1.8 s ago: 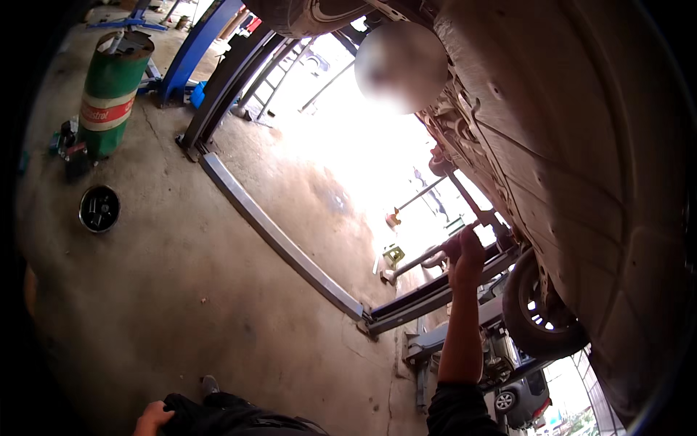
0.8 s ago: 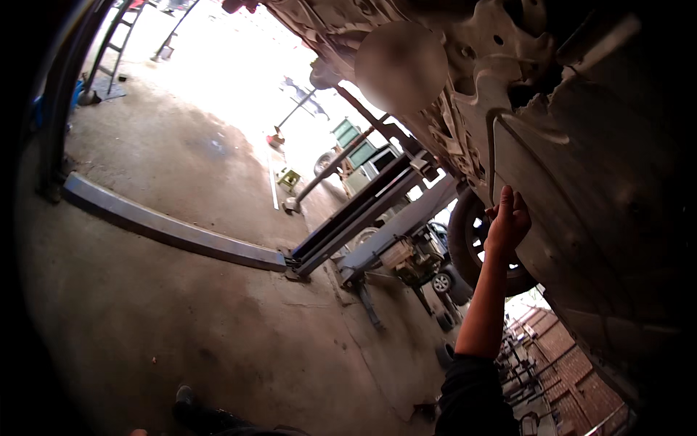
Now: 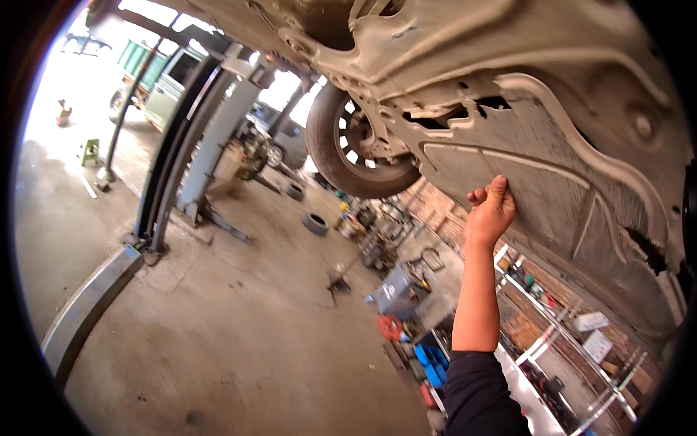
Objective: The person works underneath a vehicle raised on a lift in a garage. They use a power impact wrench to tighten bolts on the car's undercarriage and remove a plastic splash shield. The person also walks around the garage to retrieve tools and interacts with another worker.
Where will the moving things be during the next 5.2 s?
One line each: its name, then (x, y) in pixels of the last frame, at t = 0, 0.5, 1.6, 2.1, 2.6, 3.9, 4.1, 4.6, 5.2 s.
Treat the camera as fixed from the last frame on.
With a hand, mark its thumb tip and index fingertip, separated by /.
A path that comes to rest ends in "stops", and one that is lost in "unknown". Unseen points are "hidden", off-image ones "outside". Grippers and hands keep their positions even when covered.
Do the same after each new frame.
left hand: outside outside (239, 332)/(237, 335) unknown
right hand: (504, 176)/(490, 194) (530, 203)/(517, 220) (594, 140)/(592, 195) (550, 241)/(560, 266) unknown

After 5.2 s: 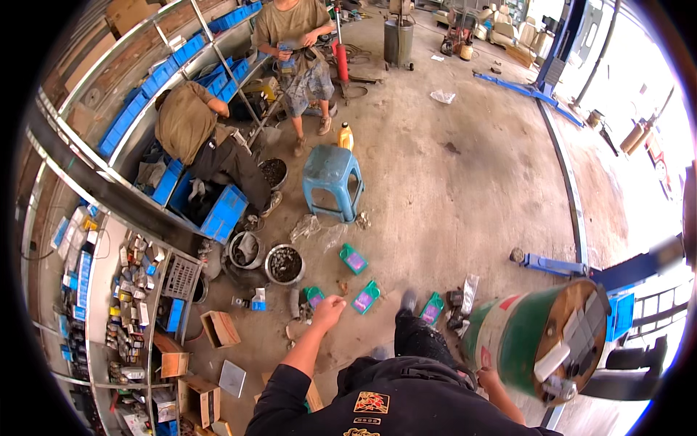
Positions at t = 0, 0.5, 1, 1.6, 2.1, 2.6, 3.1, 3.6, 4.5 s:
blue and gray cordless impact wrench: (285, 56) (285, 56) (285, 56) (308, 60) (353, 51) (364, 48) (363, 45) (347, 43) (385, 139)
left hand: (344, 303)/(341, 301) (358, 208)/(357, 209) (304, 95)/(277, 91) (300, 67)/(292, 62) (349, 53)/(336, 52) (323, 67)/(311, 64) (274, 107)/(274, 101) (267, 102)/(263, 102) (461, 217)/(454, 221)
right hand: (477, 372)/(477, 371) (495, 250)/(496, 250) (478, 189)/(481, 192) (425, 103)/(426, 105) (362, 66)/(360, 84) (377, 58)/(368, 66) (379, 55)/(369, 59) (361, 49)/(357, 57) (364, 136)/(376, 153)

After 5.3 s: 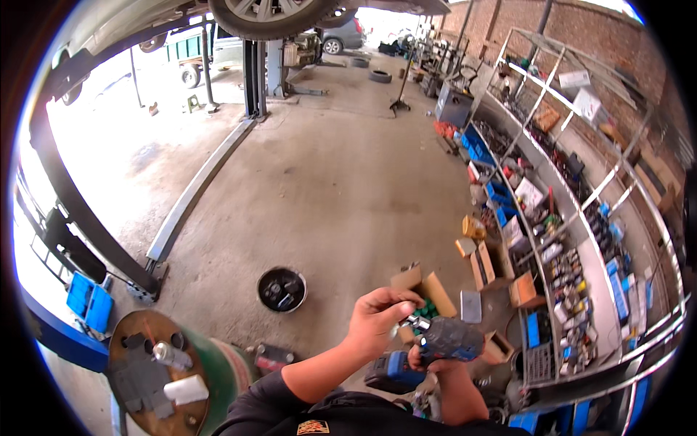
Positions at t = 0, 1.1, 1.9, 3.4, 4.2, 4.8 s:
blue and gray cordless impact wrench: (438, 344) (300, 126) (284, 87) (317, 24) (314, 18) (311, 19)
left hand: (410, 309)/(415, 302) (272, 124)/(275, 123) (272, 79)/(274, 80) (299, 1)/(303, 1) stops
right hand: (431, 369)/(418, 346) (302, 131)/(294, 135) (276, 92)/(277, 92) (318, 21)/(321, 20) (313, 17)/(318, 13) (312, 18)/(313, 15)

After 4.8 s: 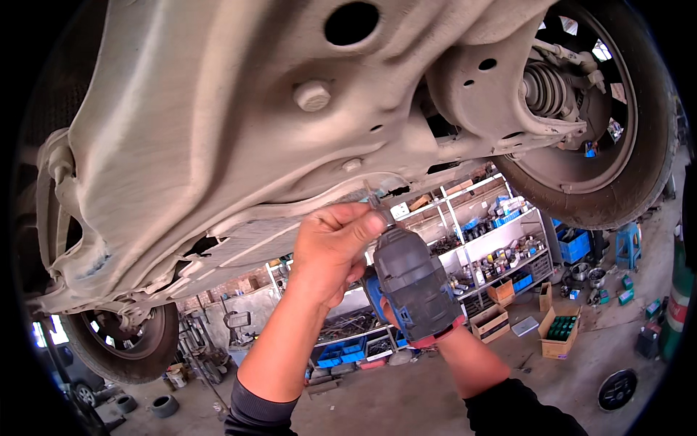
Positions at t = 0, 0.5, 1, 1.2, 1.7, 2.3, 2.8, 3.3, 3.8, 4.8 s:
blue and gray cordless impact wrench: (411, 283) (417, 282) (423, 276) (424, 277) (424, 275) (425, 272) (426, 263) (433, 279) (396, 414) outside
left hand: (378, 214)/(383, 215) (394, 224)/(385, 224) (396, 218)/(390, 222) (396, 216)/(390, 221) (397, 218)/(392, 223) (395, 217)/(391, 223) (394, 208)/(391, 219) (400, 225)/(389, 223) (358, 409)/(366, 403) outside
right hand: (382, 294)/(384, 279) (384, 291)/(390, 289) (392, 278)/(399, 280) (394, 273)/(399, 273) (394, 278)/(401, 279) (397, 274)/(404, 278) (397, 273)/(401, 268) (404, 305)/(406, 299) (388, 433)/(373, 410) outside

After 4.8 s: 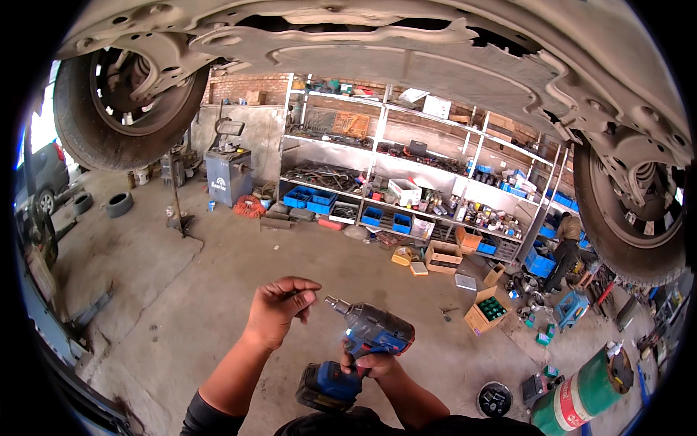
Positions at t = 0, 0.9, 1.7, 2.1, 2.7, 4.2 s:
blue and gray cordless impact wrench: (363, 343) (436, 317) (344, 235) (280, 173) (275, 169) (245, 131)
small metal screw: hidden hidden (297, 119) (226, 33) (227, 41) (238, 25)
left hand: (306, 295)/(311, 285) (430, 246)/(434, 246) (287, 119)/(315, 123) (214, 36)/(241, 42) (213, 43)/(244, 49) (225, 31)/(248, 40)
right hand: (360, 364)/(344, 340) (409, 334)/(414, 305) (317, 231)/(323, 212) (261, 168)/(276, 143) (265, 140)/(287, 113) (244, 127)/(265, 93)

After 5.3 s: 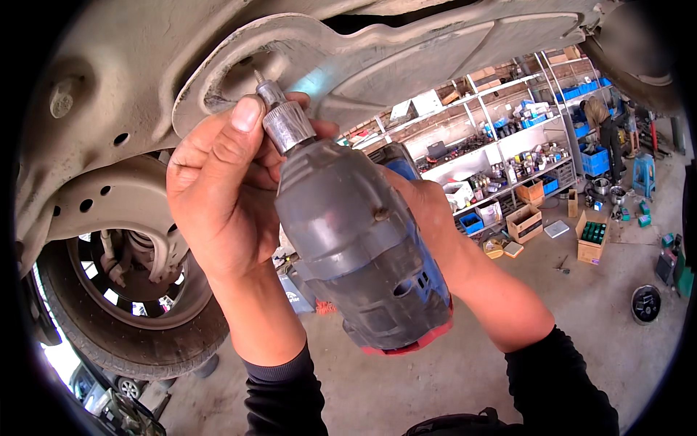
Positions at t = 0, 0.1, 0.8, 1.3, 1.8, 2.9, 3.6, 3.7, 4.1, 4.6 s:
blue and gray cordless impact wrench: (359, 242) (351, 245) (348, 245) (356, 224) (356, 222) (372, 205) (368, 205) (378, 193) (372, 201) (359, 191)
small metal screw: (259, 77) (257, 90) (276, 113) (289, 106) (288, 100) hidden hidden hidden hidden hidden
left hand: (236, 106)/(288, 101) (237, 118)/(282, 113) (447, 283)/(268, 216) (433, 268)/(285, 202) (423, 265)/(281, 197) (427, 270)/(285, 182) (424, 267)/(295, 178) unknown
right hand: (349, 246)/(352, 174) (339, 246)/(342, 182) (357, 208)/(336, 181) (354, 212)/(340, 175) (350, 219)/(336, 174) (366, 214)/(355, 169) (363, 216)/(353, 171) (362, 216)/(352, 171) (363, 210)/(357, 161) (370, 213)/(369, 125)

